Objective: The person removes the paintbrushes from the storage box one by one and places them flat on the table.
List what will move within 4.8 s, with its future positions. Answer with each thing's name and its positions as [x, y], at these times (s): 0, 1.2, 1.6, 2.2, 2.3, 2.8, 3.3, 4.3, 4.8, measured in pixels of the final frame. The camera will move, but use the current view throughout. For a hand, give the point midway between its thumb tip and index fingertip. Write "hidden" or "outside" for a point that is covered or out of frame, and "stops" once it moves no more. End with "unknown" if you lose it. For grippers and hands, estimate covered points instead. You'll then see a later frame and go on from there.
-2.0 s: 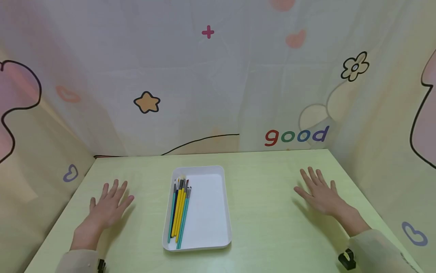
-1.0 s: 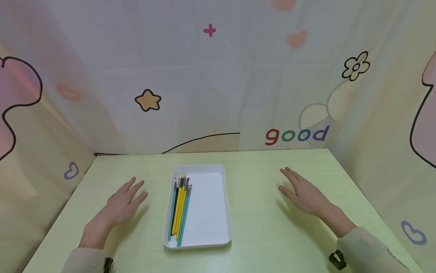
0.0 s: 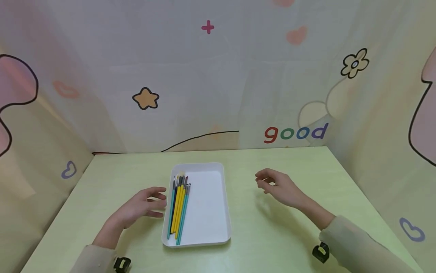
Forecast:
thin teal paintbrush: [184, 214] [184, 214] [184, 214] [184, 214] [184, 214] [184, 214] [179, 213] [176, 211] [176, 210]
right hand: [256, 178] [228, 177] [213, 185] [199, 193] [197, 193] [192, 192] [187, 191] [180, 197] [180, 197]

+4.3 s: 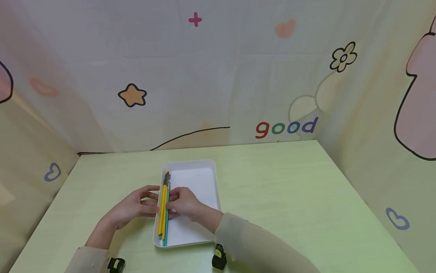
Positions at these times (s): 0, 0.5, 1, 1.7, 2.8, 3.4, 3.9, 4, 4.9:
thin teal paintbrush: [168, 210] [168, 209] [173, 209] [180, 209] [201, 197] [214, 193] [225, 194] [226, 195] [228, 198]
right hand: [172, 196] [172, 196] [177, 194] [183, 192] [203, 182] [214, 178] [225, 180] [225, 181] [227, 186]

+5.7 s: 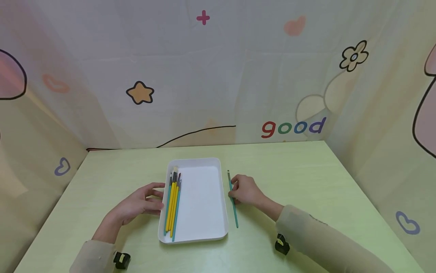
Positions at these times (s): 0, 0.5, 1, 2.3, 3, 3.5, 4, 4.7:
right hand: [231, 185] [231, 185] [230, 177] [199, 187] [188, 188] [183, 188] [179, 189] [173, 190]

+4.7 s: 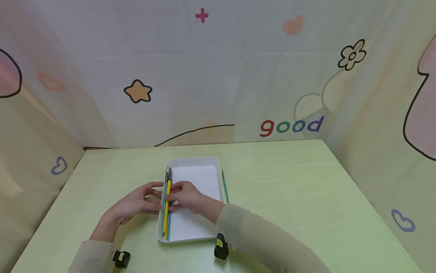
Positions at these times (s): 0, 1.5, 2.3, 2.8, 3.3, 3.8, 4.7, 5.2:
thick yellow paintbrush: [168, 199] [183, 196] [196, 192] [207, 190] [218, 190] [227, 189] [236, 192] [237, 193]
right hand: [172, 189] [187, 185] [199, 181] [208, 181] [218, 180] [226, 179] [235, 182] [235, 184]

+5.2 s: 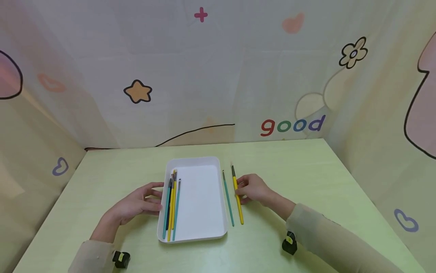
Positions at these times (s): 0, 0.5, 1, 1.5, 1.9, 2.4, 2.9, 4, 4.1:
right hand: [236, 184] [236, 186] [237, 186] [236, 185] [235, 186] [236, 186] [236, 184] [219, 174] [215, 175]

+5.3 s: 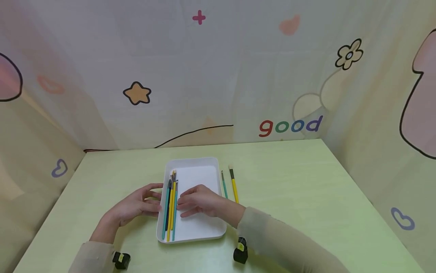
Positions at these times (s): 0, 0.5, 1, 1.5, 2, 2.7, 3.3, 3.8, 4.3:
thin yellow paintbrush: [172, 207] [172, 207] [169, 207] [169, 207] [168, 206] [168, 206] [174, 205] [183, 202] [192, 197]
right hand: [184, 194] [180, 194] [176, 196] [175, 196] [173, 196] [173, 195] [178, 193] [186, 188] [194, 184]

